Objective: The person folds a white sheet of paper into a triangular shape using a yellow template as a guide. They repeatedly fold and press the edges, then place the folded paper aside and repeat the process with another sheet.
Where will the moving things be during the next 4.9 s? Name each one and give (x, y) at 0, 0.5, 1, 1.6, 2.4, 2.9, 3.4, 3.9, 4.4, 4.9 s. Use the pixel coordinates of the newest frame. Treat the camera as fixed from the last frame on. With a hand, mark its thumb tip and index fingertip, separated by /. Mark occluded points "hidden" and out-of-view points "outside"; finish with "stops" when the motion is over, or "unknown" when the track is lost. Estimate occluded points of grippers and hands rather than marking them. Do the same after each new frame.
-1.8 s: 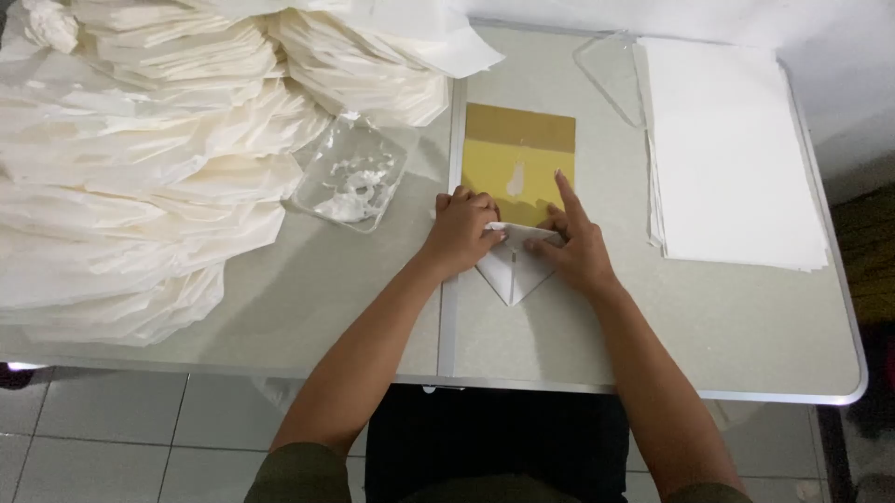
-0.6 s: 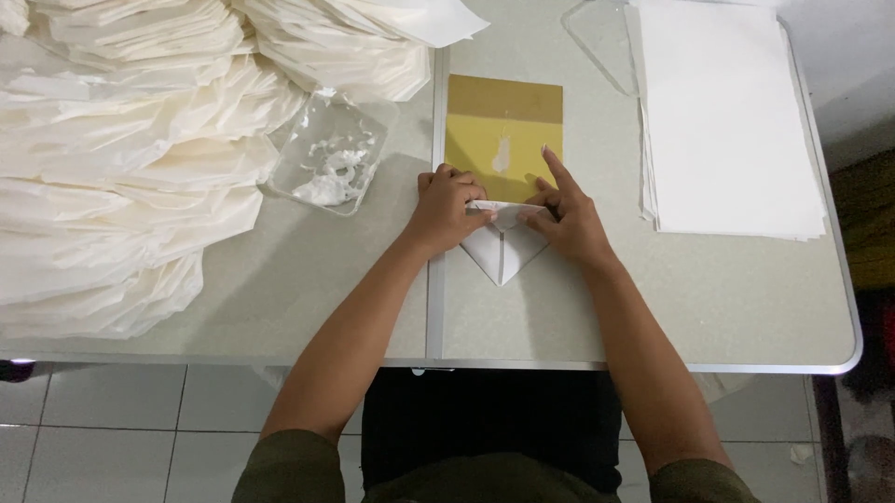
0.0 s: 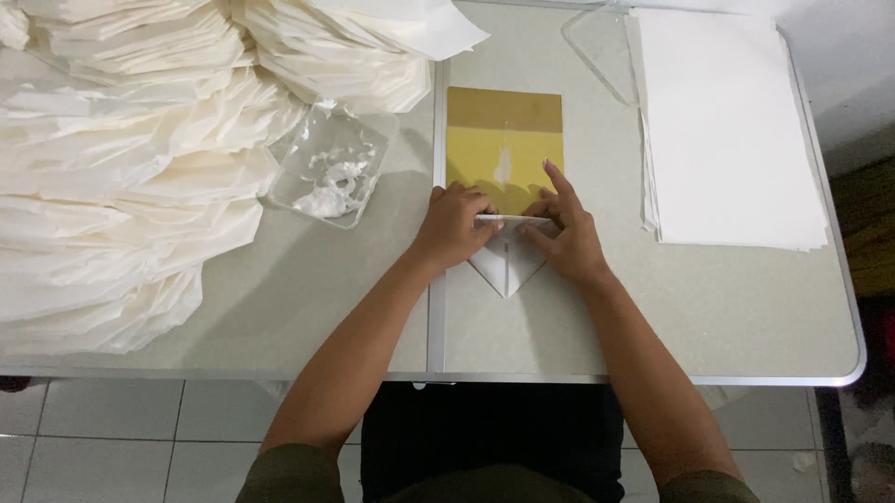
yellow cardboard template: (505, 156) (498, 142) stops
folded white paper bag: (506, 251) (496, 233) (493, 231) (493, 231) (495, 230) (493, 231) (492, 232) (493, 233) (494, 230) (496, 225)
left hand: (500, 225)/(492, 220) (483, 200)/(480, 181) (483, 203)/(480, 182) (483, 201)/(481, 180) (481, 201)/(480, 182) (483, 201)/(482, 183) (483, 201)/(477, 183) (485, 203)/(478, 184) (484, 198)/(478, 182) (485, 194)/(472, 173)
right hand: (524, 229)/(546, 163) (512, 252)/(506, 226) (503, 247)/(493, 227) (506, 246)/(496, 227) (505, 246)/(497, 222) (506, 243)/(497, 222) (509, 242)/(499, 224) (498, 247)/(493, 229) (501, 244)/(498, 223) (518, 260)/(502, 203)

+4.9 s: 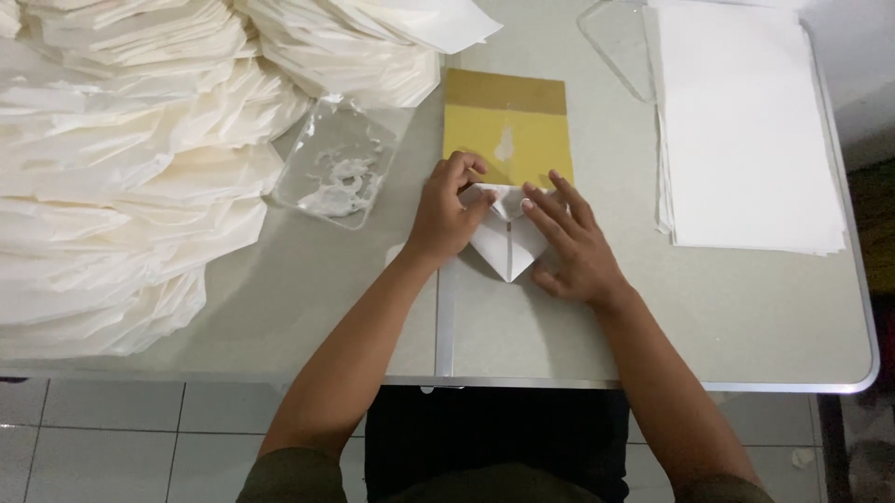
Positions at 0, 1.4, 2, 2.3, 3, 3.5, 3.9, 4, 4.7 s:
yellow cardboard template: (506, 140) (536, 137) (536, 136) (529, 140) stops
folded white paper bag: (508, 228) (537, 209) (531, 208) (521, 217) stops
left hand: (497, 195)/(484, 174) (508, 224)/(515, 214) (510, 229)/(509, 218) (500, 239)/(504, 228) (498, 236)/(504, 226) (502, 224)/(501, 222) (503, 220)/(498, 221) stops
right hand: (528, 263)/(515, 205) (548, 220)/(602, 188) (546, 230)/(574, 202) (532, 238)/(540, 205) (531, 238)/(529, 206) (535, 236)/(539, 201) (537, 228)/(541, 191) (536, 227)/(539, 190) (536, 221)/(540, 182)

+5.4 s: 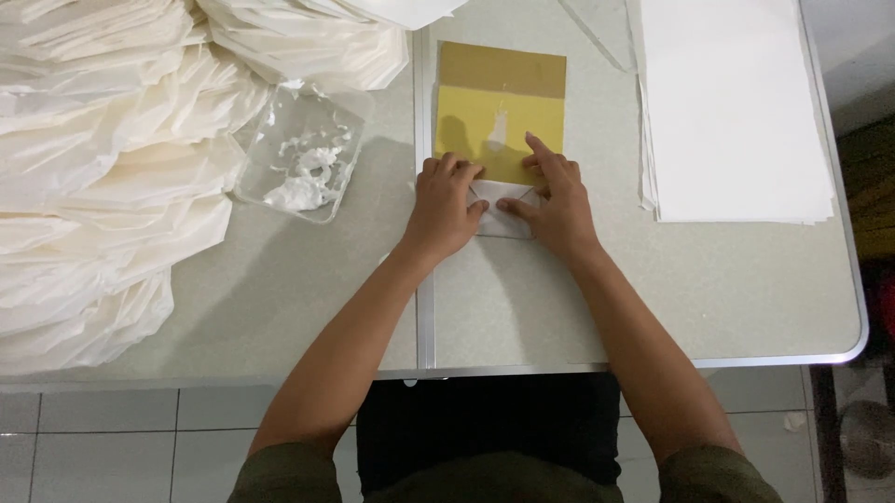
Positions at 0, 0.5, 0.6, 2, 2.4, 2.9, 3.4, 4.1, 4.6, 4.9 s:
yellow cardboard template: (501, 123) (498, 125) (499, 126) (501, 128) (503, 135) (501, 136) (501, 135) (499, 138) (528, 130) (562, 107)
folded white paper bag: (499, 208) (499, 211) (498, 213) (498, 217) (497, 229) (497, 232) (491, 232) (494, 232) (506, 233) (493, 206)
left hand: (482, 202)/(481, 173) (484, 207)/(480, 188) (483, 208)/(477, 191) (472, 223)/(473, 198) (466, 228)/(472, 218) (469, 239)/(470, 231) (458, 237)/(468, 224) (466, 241)/(454, 163) (465, 236)/(486, 149) (470, 189)/(420, 110)
right hand: (503, 200)/(527, 139) (502, 209)/(523, 143) (505, 220)/(522, 146) (520, 233)/(514, 167) (535, 235)/(518, 185) (524, 244)/(510, 179) (505, 166)/(512, 124) (539, 120)/(573, 74) (592, 112)/(659, 92) (623, 105)/(698, 101)

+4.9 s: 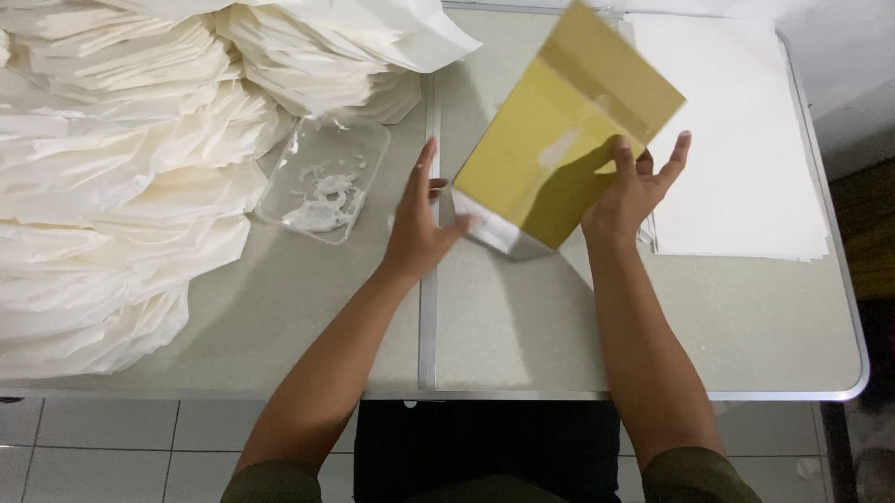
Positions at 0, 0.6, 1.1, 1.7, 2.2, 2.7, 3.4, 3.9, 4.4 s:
yellow cardboard template: (562, 144) (541, 133) (547, 180) (559, 180) (564, 185) (617, 182) (592, 205) (504, 251) (500, 263)
folded white paper bag: (496, 233) (443, 181) (441, 181) (451, 186) (451, 190) (479, 185) (478, 204) (513, 289) (518, 301)
left hand: (474, 216)/(430, 143) (428, 176)/(429, 192) (434, 174)/(433, 181) (447, 186)/(445, 200) (449, 190)/(445, 204) (441, 189)/(417, 217) (400, 178)/(402, 179) (483, 228)/(474, 204) (487, 230)/(465, 183)
right hand: (620, 143)/(691, 141) (644, 134)/(734, 130) (642, 135)/(703, 115) (652, 126)/(710, 100) (647, 126)/(702, 100) (711, 134)/(763, 114) (621, 148)/(670, 111) (528, 189)/(544, 128) (485, 175)/(475, 153)

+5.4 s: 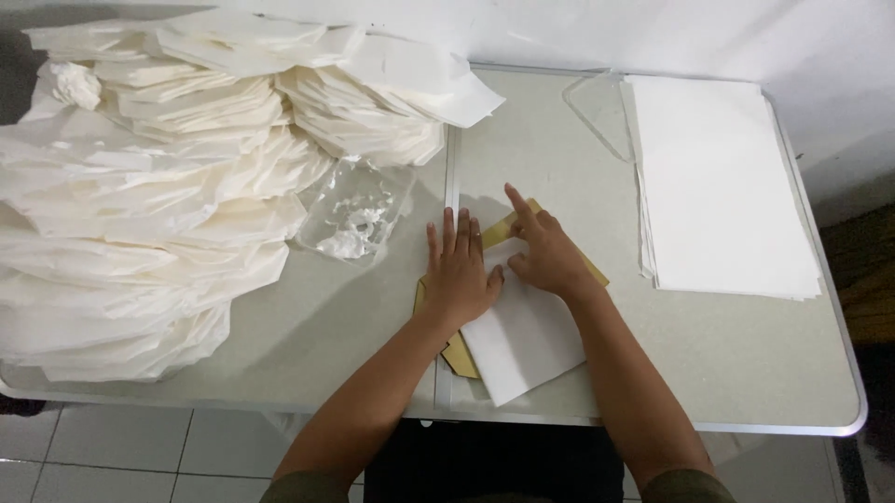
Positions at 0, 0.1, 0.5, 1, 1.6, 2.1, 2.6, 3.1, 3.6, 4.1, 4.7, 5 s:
yellow cardboard template: (512, 286) (512, 286) (512, 286) (516, 288) (514, 285) (522, 281) (539, 272) (505, 281) (514, 282) (483, 241) (546, 239) (549, 250)
folded white paper bag: (520, 323) (519, 323) (483, 253) outside (224, 24) (266, 36) stops
flat white paper sheet: (720, 184) (720, 184) (720, 184) (720, 184) (720, 184) (718, 181) (710, 198) (685, 221) (594, 219) (583, 272) (558, 298) (561, 304)
left hand: (498, 270)/(475, 225) (498, 272)/(484, 233) (454, 210)/(463, 193) outside (236, 57)/(236, 17) (511, 332)/(523, 276) (540, 314)/(531, 258) (502, 330)/(478, 254) (483, 291)/(448, 222) (430, 250)/(412, 212) (495, 238)/(477, 207) (507, 254)/(479, 217)
right hand: (517, 262)/(508, 190) (519, 257)/(508, 192) (552, 222)/(595, 172) (560, 213)/(598, 170) (555, 217)/(586, 169) (608, 227)/(645, 173) (649, 253)/(666, 209) (631, 283)/(629, 237) (605, 298)/(596, 251) (581, 357)/(584, 307) (610, 351)/(625, 310) (572, 344)/(609, 286)

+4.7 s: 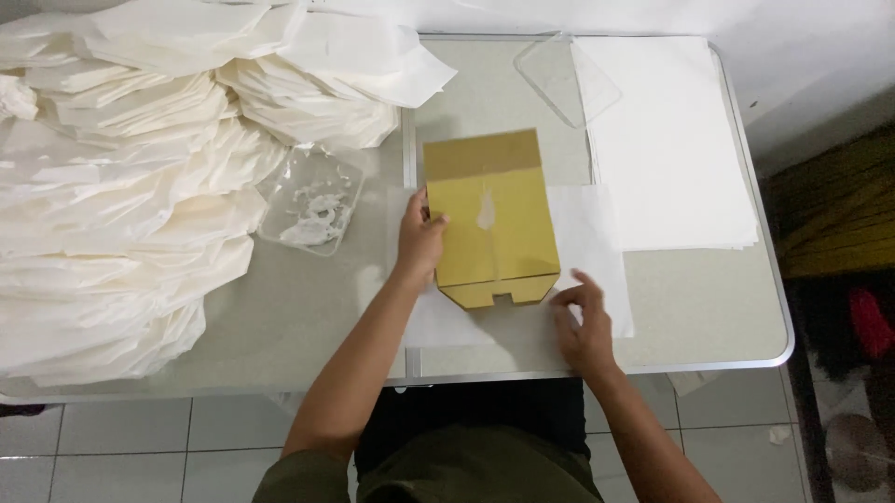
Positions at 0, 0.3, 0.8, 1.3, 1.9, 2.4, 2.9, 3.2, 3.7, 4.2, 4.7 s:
yellow cardboard template: (489, 217) (492, 228) (493, 234) (485, 233) (478, 236) stops
flat white paper sheet: (515, 265) (515, 272) (510, 269) (490, 274) stops
left hand: (450, 214)/(432, 184) (462, 229)/(435, 195) (466, 277)/(437, 234) (451, 289)/(429, 233) (437, 293)/(422, 235) (435, 293)/(421, 234) (436, 293)/(420, 235) (435, 294)/(421, 235) (436, 295)/(421, 236) (437, 294)/(421, 236) (424, 268)/(403, 229)
right hand: (563, 310)/(574, 272) (527, 307)/(556, 253) (497, 320)/(524, 245) (491, 317)/(507, 253) (495, 323)/(498, 262) stops

